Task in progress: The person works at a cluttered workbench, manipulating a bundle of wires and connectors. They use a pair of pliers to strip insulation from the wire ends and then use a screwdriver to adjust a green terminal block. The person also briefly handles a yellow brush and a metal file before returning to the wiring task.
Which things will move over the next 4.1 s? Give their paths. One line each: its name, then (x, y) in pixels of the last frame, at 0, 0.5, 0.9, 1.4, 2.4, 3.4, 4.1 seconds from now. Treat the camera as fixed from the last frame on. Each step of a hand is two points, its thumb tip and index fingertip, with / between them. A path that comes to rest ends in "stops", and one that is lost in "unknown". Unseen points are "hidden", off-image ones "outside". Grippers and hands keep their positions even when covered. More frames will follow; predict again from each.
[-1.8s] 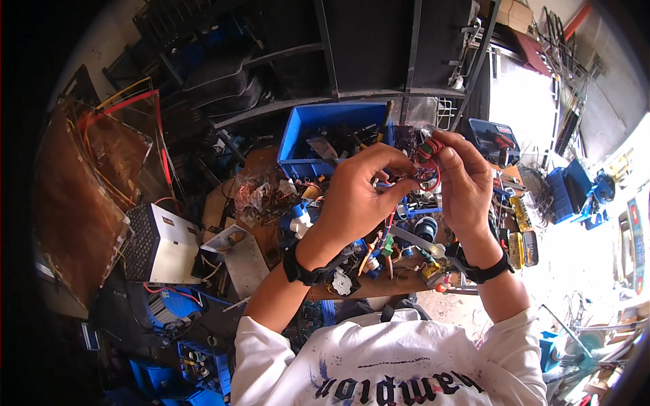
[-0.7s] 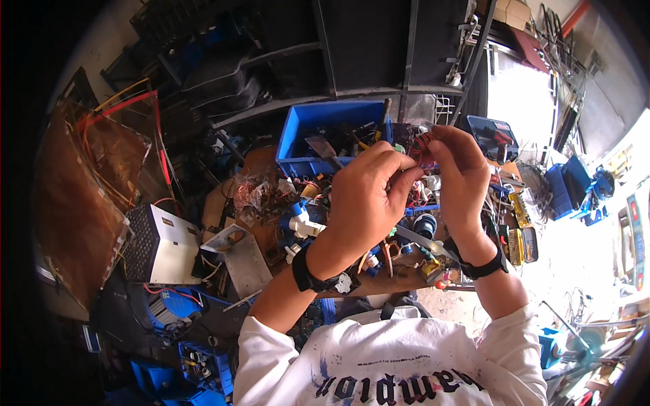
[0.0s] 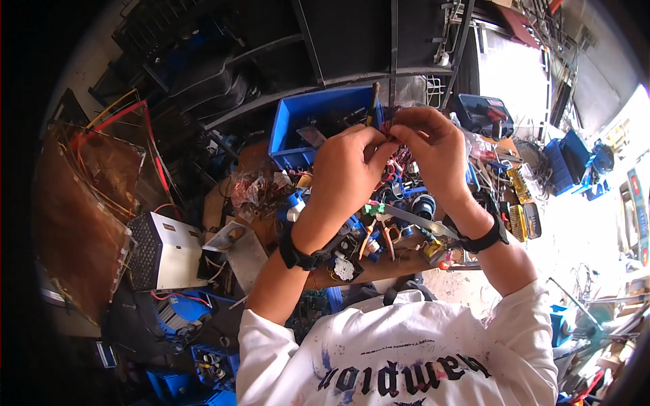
red wire harness with green connectors and toroid coil: (392, 142) (387, 135) (387, 149) (382, 131) (394, 131) (390, 137) (394, 145)
left hand: (392, 146)/(382, 145) (348, 133)/(351, 134) (375, 172)/(372, 173) (380, 143)/(381, 134) (392, 144)/(396, 146) (384, 141)/(396, 139) (375, 144)/(395, 137)
right hand: (399, 127)/(400, 117) (425, 107)/(422, 102) (421, 105)/(416, 100) (405, 110)/(407, 102) (393, 98)/(391, 98) (393, 104)/(392, 107) (410, 112)/(403, 113)

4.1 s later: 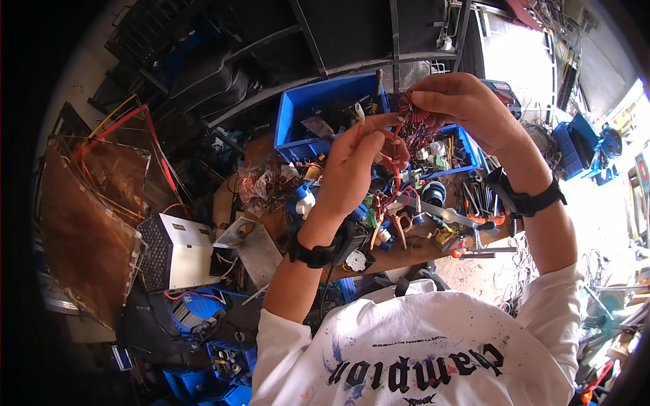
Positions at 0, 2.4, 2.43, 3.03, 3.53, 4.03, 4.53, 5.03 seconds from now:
red wire harness with green connectors and toroid coil: (400, 132) (397, 148) (398, 148) (399, 149) (399, 151) (396, 146) (389, 133) (363, 126)
left hand: (380, 132)/(401, 124) (402, 163)/(401, 125) (402, 163)/(401, 125) (398, 165)/(403, 129) (396, 164)/(396, 139) (401, 169)/(385, 116) (388, 166)/(386, 162) (365, 159)/(377, 154)
right hand: (415, 97)/(408, 98) (420, 168)/(411, 120) (419, 168)/(410, 122) (415, 164)/(411, 129) (415, 164)/(413, 133) (421, 121)/(410, 105) (414, 88)/(402, 76) (414, 113)/(411, 103)

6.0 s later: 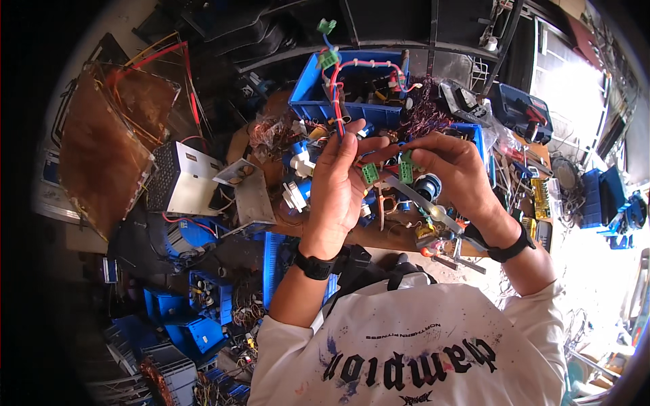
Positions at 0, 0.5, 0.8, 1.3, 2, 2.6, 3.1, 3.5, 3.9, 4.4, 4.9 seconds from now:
red wire harness with green connectors and toroid coil: (339, 101) (387, 155) (387, 160) (390, 164) (389, 166) (389, 160) (393, 160) (389, 161) (383, 164) (380, 179) (345, 155)
left hand: (347, 135)/(362, 123) (356, 134)/(373, 151) (375, 141)/(370, 152) (394, 134)/(388, 125) (381, 128)/(379, 130) (388, 139)/(381, 145) (398, 147)/(385, 144) (393, 144)/(383, 140) (381, 147)/(380, 139) (381, 159)/(389, 145) (333, 132)/(349, 120)
right hand: (414, 156)/(407, 147) (418, 140)/(407, 139) (423, 123)/(409, 125) (418, 119)/(400, 122) (418, 123)/(405, 122) (407, 154)/(397, 136) (410, 154)/(404, 145) (407, 143)/(405, 134) (405, 134)/(399, 129) (410, 130)/(400, 127) (382, 117)/(361, 125)

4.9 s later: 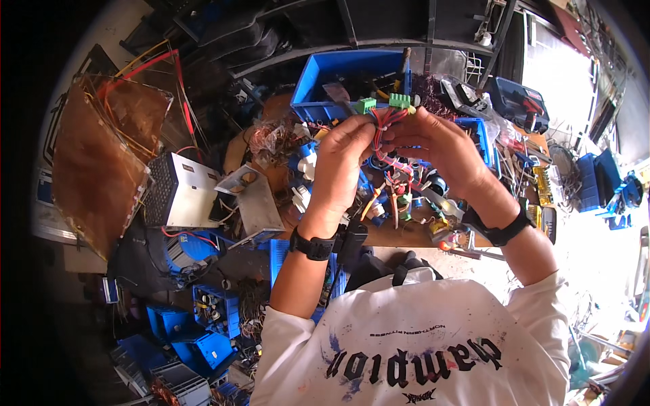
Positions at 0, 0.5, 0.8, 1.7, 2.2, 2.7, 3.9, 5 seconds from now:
red wire harness with green connectors and toroid coil: (384, 150) (350, 120) (347, 113) (367, 118) (341, 118) (308, 117) (279, 136) (279, 141)
orange-handled cutting pliers: (383, 198) (383, 198) (383, 198) (383, 198) (383, 198) (383, 198) (383, 198) (394, 183)
left hand: (372, 126)/(386, 114) (333, 114)/(346, 95) (332, 112)/(336, 96) (348, 122)/(356, 106) (330, 104)/(346, 102) (291, 99)/(306, 96) (261, 110)/(271, 110) (268, 127)/(282, 129)
right hand: (421, 111)/(395, 120) (359, 139)/(360, 119) (358, 133)/(358, 120) (373, 140)/(374, 126) (397, 123)/(401, 107) (447, 161)/(446, 155) (412, 208)/(411, 204) (392, 194)/(393, 179)

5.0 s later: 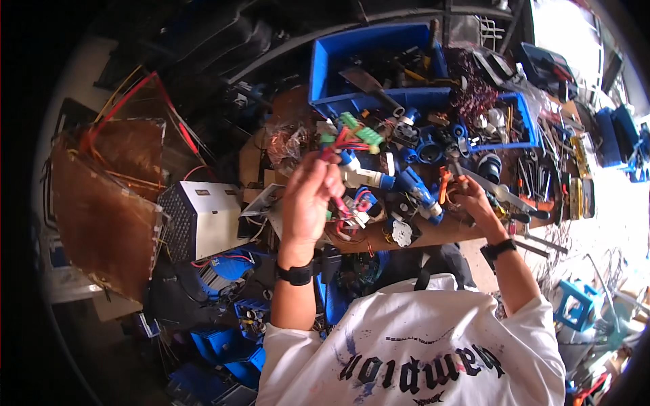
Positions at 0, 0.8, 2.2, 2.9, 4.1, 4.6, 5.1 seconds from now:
red wire harness with green connectors and toroid coil: (337, 178) (380, 152) (389, 166) (421, 146) (391, 176) (432, 191) (363, 135)
orange-handled cutting pliers: (452, 183) (490, 151) (516, 161) (475, 139) (445, 118) (466, 110) (504, 151)
left hand: (317, 161)/(335, 159) (357, 129)/(380, 131) (370, 132)/(391, 136) (409, 131)/(424, 158) (367, 130)/(386, 156) (405, 120)/(435, 142) (269, 84)/(302, 105)
right hand: (454, 197)/(453, 179) (502, 195)/(503, 176) (530, 218)/(526, 180) (486, 205)/(484, 148) (448, 178)/(464, 194) (443, 160)/(447, 159) (489, 209)/(489, 171)

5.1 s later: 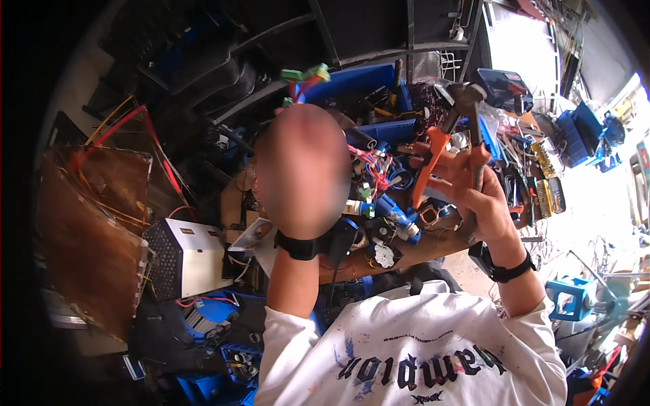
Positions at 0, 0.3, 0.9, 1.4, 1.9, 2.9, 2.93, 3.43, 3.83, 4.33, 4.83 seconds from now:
red wire harness with green connectors and toroid coil: (350, 149) (322, 126) (347, 131) (365, 140) (377, 144) (377, 207) stops
orange-handled cutting pliers: (457, 147) (439, 178) (434, 161) (441, 157) (443, 149) (410, 205) (411, 207) (418, 233) (410, 244) (418, 241) (436, 199)
left hand: (278, 109)/(304, 127) (246, 103)/(270, 117) (273, 108)/(291, 124) (296, 118)/(320, 128) (403, 178)/(399, 151) (373, 218)/(372, 214) (373, 219)/(373, 214) (380, 221)/(377, 216) (383, 220)/(379, 215) (383, 219)/(380, 215) (389, 216)/(385, 212)
right hand: (453, 192)/(448, 162) (437, 216)/(432, 196) (422, 179)/(419, 175) (417, 177)/(424, 171) (421, 166)/(424, 159) (415, 226)/(408, 210) (417, 230)/(410, 214) (424, 257)/(413, 241) (420, 262)/(409, 251) (429, 259)/(419, 248) (454, 211)/(441, 205)

